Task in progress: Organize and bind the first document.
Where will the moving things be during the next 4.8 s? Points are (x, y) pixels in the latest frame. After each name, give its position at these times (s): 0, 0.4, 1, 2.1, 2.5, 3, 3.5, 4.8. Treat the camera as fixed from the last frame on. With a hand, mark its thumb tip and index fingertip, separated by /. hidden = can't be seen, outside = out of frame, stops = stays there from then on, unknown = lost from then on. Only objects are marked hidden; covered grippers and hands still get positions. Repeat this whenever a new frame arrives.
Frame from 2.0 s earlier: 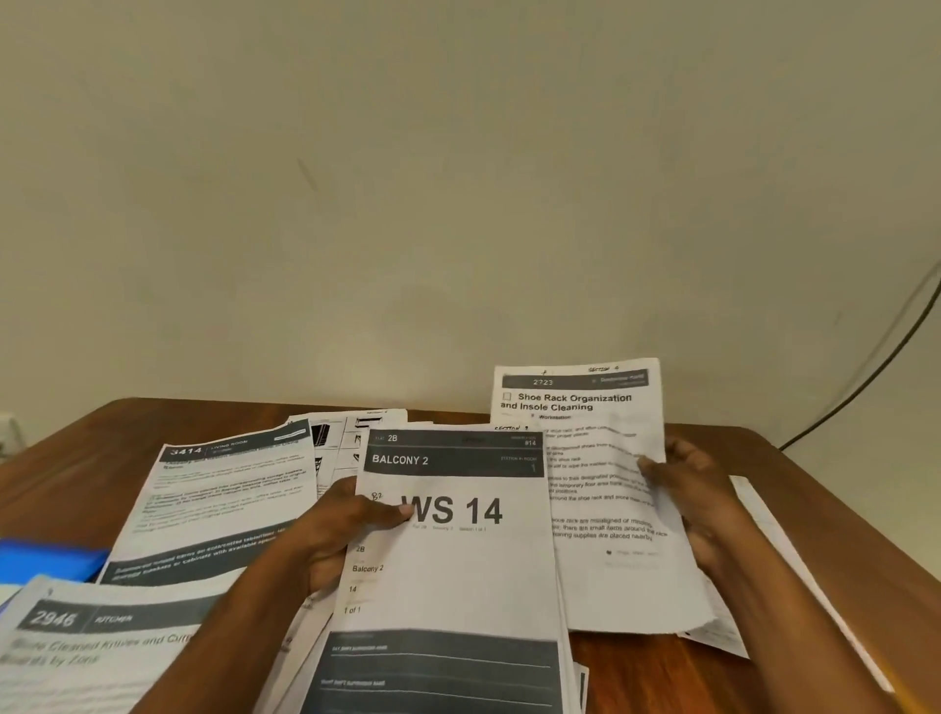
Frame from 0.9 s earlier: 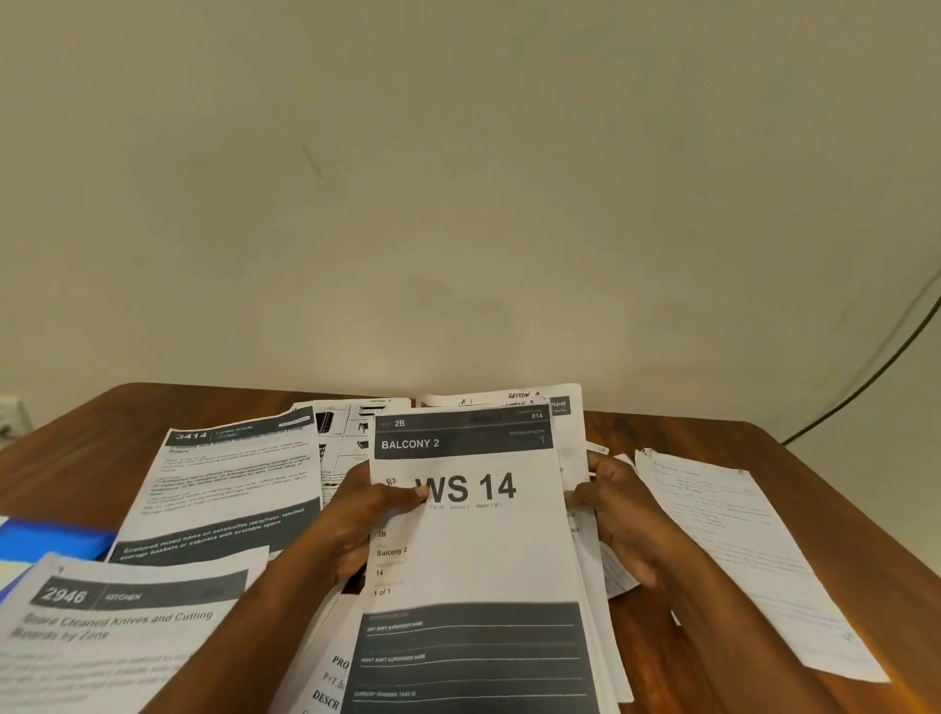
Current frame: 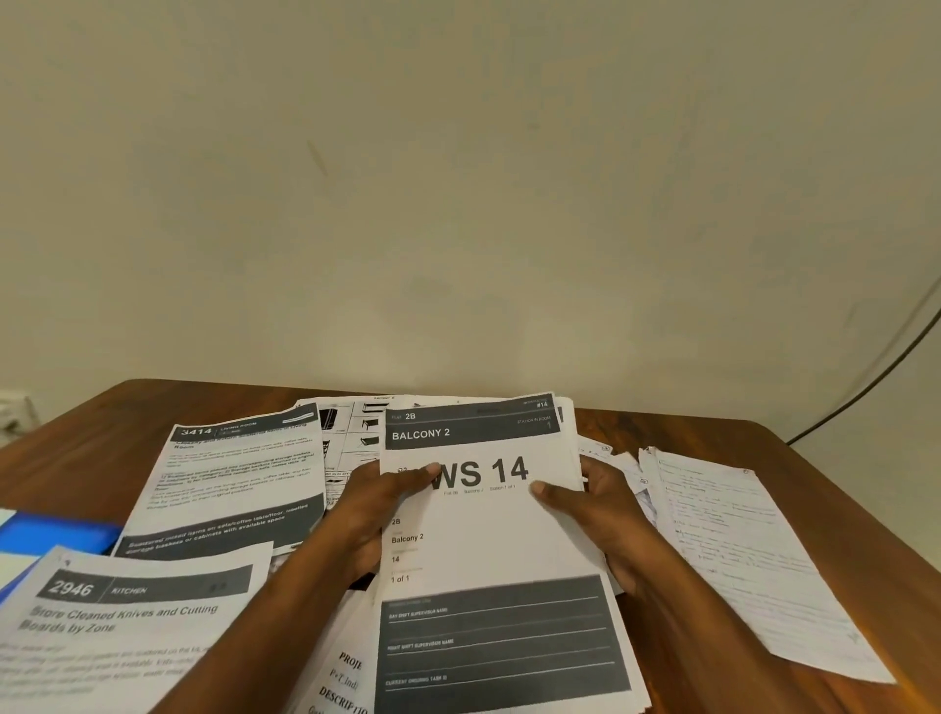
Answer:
paper stack with WS 14 cover: (493, 545) (496, 524) (495, 526) (380, 520) (391, 536) (391, 542) (391, 542) (454, 501)
Organize Napkins sheet: hidden hidden hidden (520, 527) (549, 543) (555, 536) (562, 523) (618, 441)
left hand: (443, 478)/(436, 463) (442, 466)/(442, 464) (465, 508)/(458, 484) (356, 474)/(354, 463) (365, 493)/(365, 473) (365, 496)/(368, 478) (364, 495)/(367, 475) (418, 456)/(424, 428)
right hand: (529, 481)/(537, 461) (536, 480)/(546, 455) (528, 490)/(538, 472) (510, 555)/(519, 510) (565, 552)/(571, 514) (583, 515)/(619, 473) (614, 502)/(614, 495) (672, 418)/(677, 400)

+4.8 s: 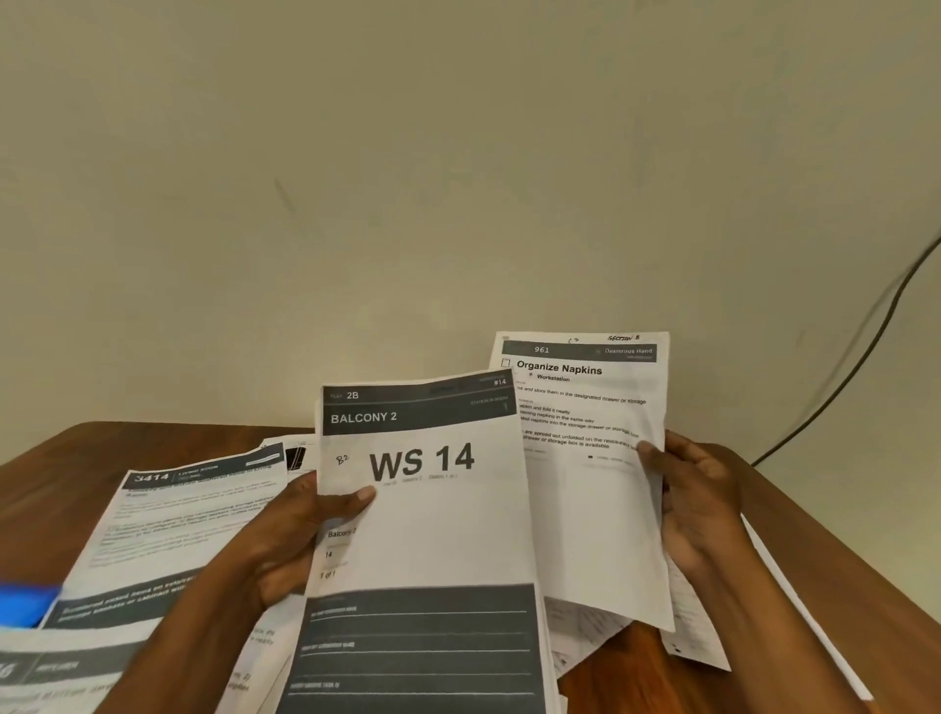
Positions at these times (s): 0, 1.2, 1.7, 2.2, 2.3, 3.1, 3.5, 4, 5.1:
paper stack with WS 14 cover: (422, 545) (427, 540) (439, 540) (452, 547) (455, 545) (347, 534) (258, 555) (259, 564) (292, 565)
Organize Napkins sheet: (585, 474) (544, 480) hidden hidden hidden hidden hidden hidden hidden
sheet with rack assembly diagrams: (298, 453) (298, 453) (298, 453) (298, 453) (298, 453) (298, 453) (298, 453) (298, 453) (361, 552)
left hand: (383, 500)/(391, 468) (374, 496)/(380, 461) (386, 497)/(390, 460) (397, 500)/(406, 467) (401, 502)/(410, 468) (319, 504)/(316, 466) (214, 538)/(217, 516) (219, 552)/(213, 534) (257, 540)/(248, 521)
right hand: (635, 449)/(640, 431) (532, 481)/(511, 476) (526, 448)/(511, 463) (509, 478)/(512, 474) (511, 477)/(517, 471) (463, 535)/(455, 522) (404, 606)/(399, 576) (356, 611)/(368, 540) (468, 615)/(492, 609)

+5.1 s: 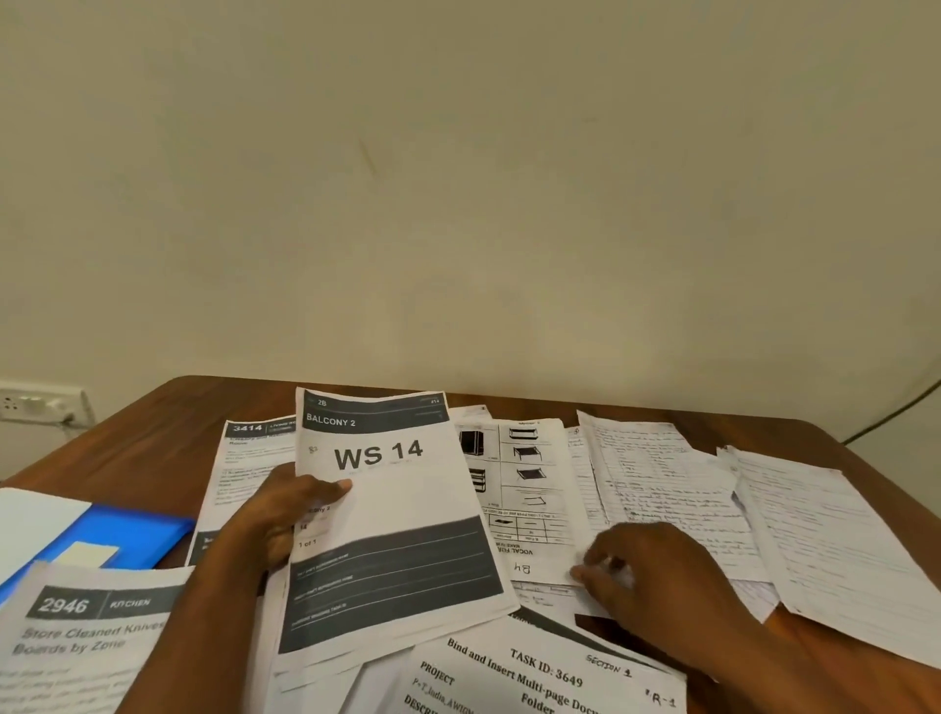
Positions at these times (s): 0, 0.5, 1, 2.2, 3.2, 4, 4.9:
paper stack with WS 14 cover: (387, 512) (388, 511) (389, 513) (430, 486) (501, 455) (536, 475) (539, 447)
sheet with rack assembly diagrams: (512, 498) (523, 494) (547, 494) (608, 486) (700, 442) (689, 481) hidden
left hand: (356, 487)/(345, 470) (354, 487)/(347, 469) (358, 487)/(349, 467) (402, 454)/(397, 424) (462, 408)/(448, 373) (492, 430)/(476, 407) (493, 424)/(470, 397)
right hand: (566, 569)/(585, 565) (520, 505)/(570, 476) (600, 484)/(607, 479) (655, 394)/(646, 391) (686, 337)/(667, 328) (639, 341)/(619, 369) (576, 409)/(600, 391)

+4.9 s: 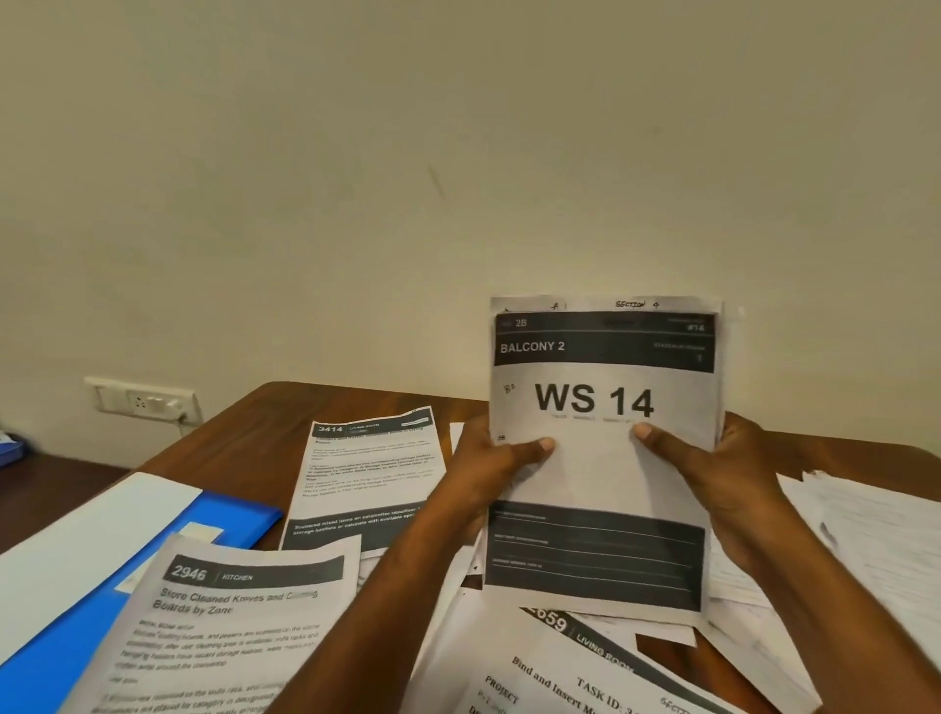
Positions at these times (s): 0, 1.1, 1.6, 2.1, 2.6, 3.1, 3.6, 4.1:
paper stack with WS 14 cover: (600, 459) (594, 465) (599, 468) (556, 418) (504, 472) (373, 470) (351, 491) (401, 500)
3414 Living Room sheet: (368, 483) (368, 483) (368, 483) (368, 483) (368, 483) (390, 493) (405, 500) (476, 585)
left hand: (554, 435)/(531, 408) (556, 478)/(534, 452) (552, 450)/(536, 429) (509, 415)/(491, 400) (439, 446)/(439, 437) (313, 448)/(308, 438) (289, 472)/(275, 467) (347, 475)/(341, 466)
right hand: (639, 423)/(665, 405) (617, 437)/(649, 439) (641, 436)/(673, 412) (630, 433)/(633, 417) (569, 491)/(567, 473) (456, 511)/(457, 507) (444, 492)/(453, 470) (647, 638)/(641, 601)

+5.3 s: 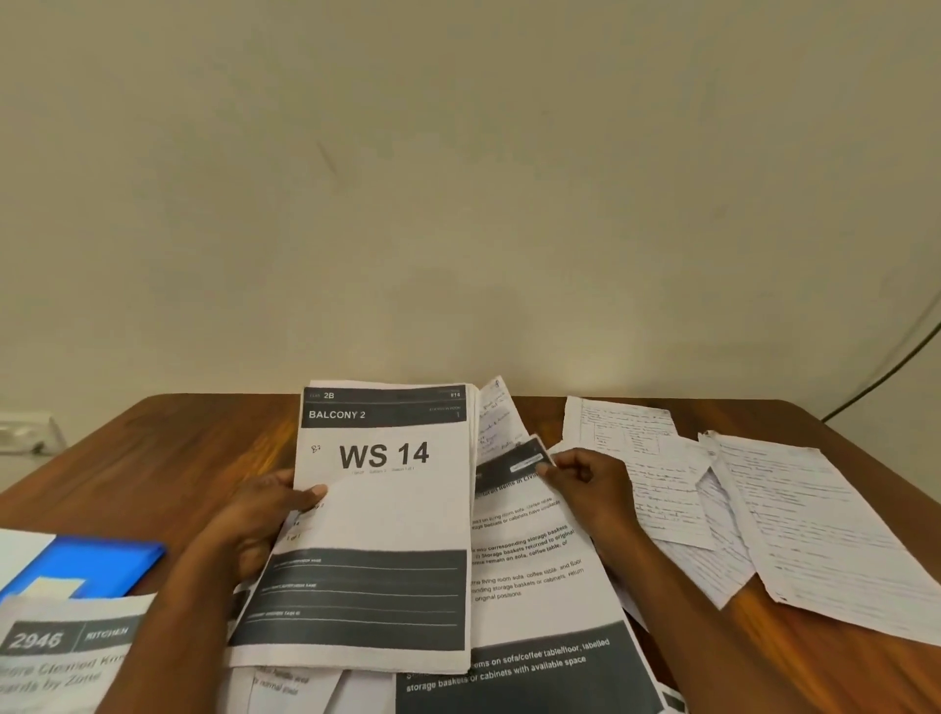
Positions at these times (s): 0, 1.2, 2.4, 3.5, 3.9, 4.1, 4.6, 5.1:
paper stack with WS 14 cover: (375, 518) (359, 513) (357, 513) (325, 490) (330, 484) (333, 480) (340, 471) (359, 612)
3414 Living Room sheet: (522, 589) (530, 558) (539, 538) (440, 601) (320, 532) stops
left hand: (324, 498)/(330, 485) (311, 495)/(321, 475) (309, 495)/(320, 479) (281, 489)/(294, 469) unknown
right hand: (538, 467)/(545, 469) (589, 446)/(592, 442) (594, 430)/(593, 433) (457, 511)/(472, 480) (526, 503)/(564, 496) (492, 514)/(529, 508) (531, 516)/(548, 486) outside/(625, 652)

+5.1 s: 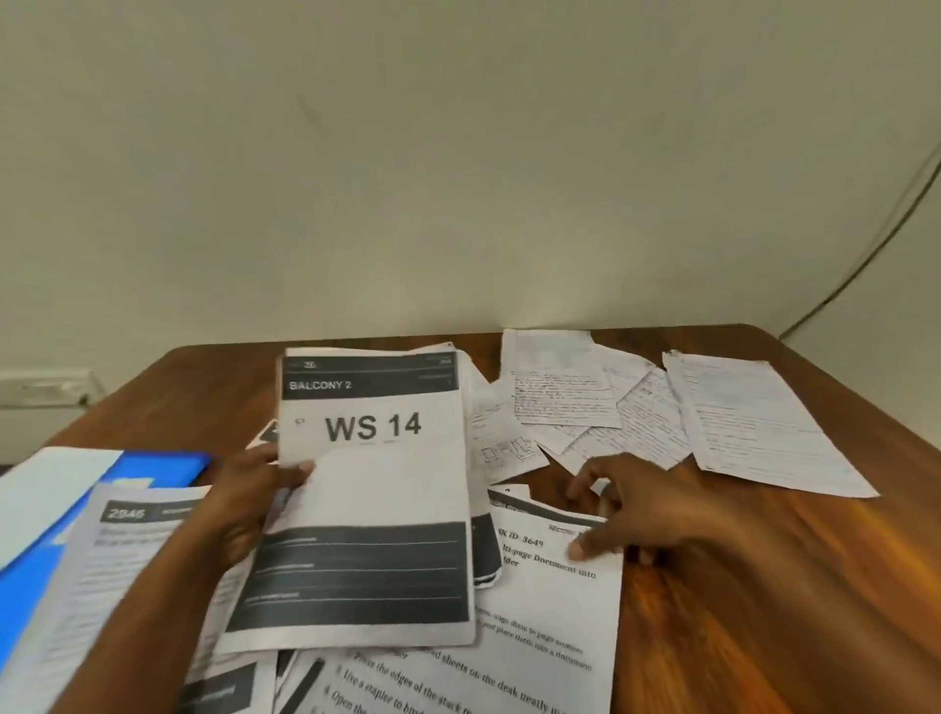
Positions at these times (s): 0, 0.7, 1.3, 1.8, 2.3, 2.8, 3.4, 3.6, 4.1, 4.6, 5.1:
paper stack with WS 14 cover: (368, 493) (428, 483) (426, 484) (429, 480) (447, 482) (447, 478) (470, 388) (482, 422) (484, 415) (417, 343) (430, 387)
left hand: (311, 471)/(315, 450) (372, 459)/(372, 440) (368, 461)/(362, 436) (367, 454)/(353, 436) (396, 477)/(365, 480) (386, 453)/(370, 432) (394, 366)/(390, 342) (419, 395)/(407, 376) (434, 438)/(414, 426) (393, 398)/(375, 382) (415, 424)/(398, 407)
right hand: (570, 557)/(570, 501) (477, 431)/(484, 395) (516, 391)/(513, 404) (534, 386)/(541, 375) (560, 372)/(554, 369) (510, 429)/(540, 396) (545, 336)/(568, 328) (526, 379)/(553, 356) (523, 413)/(559, 388) (535, 430)/(543, 413) (544, 436)/(547, 414)

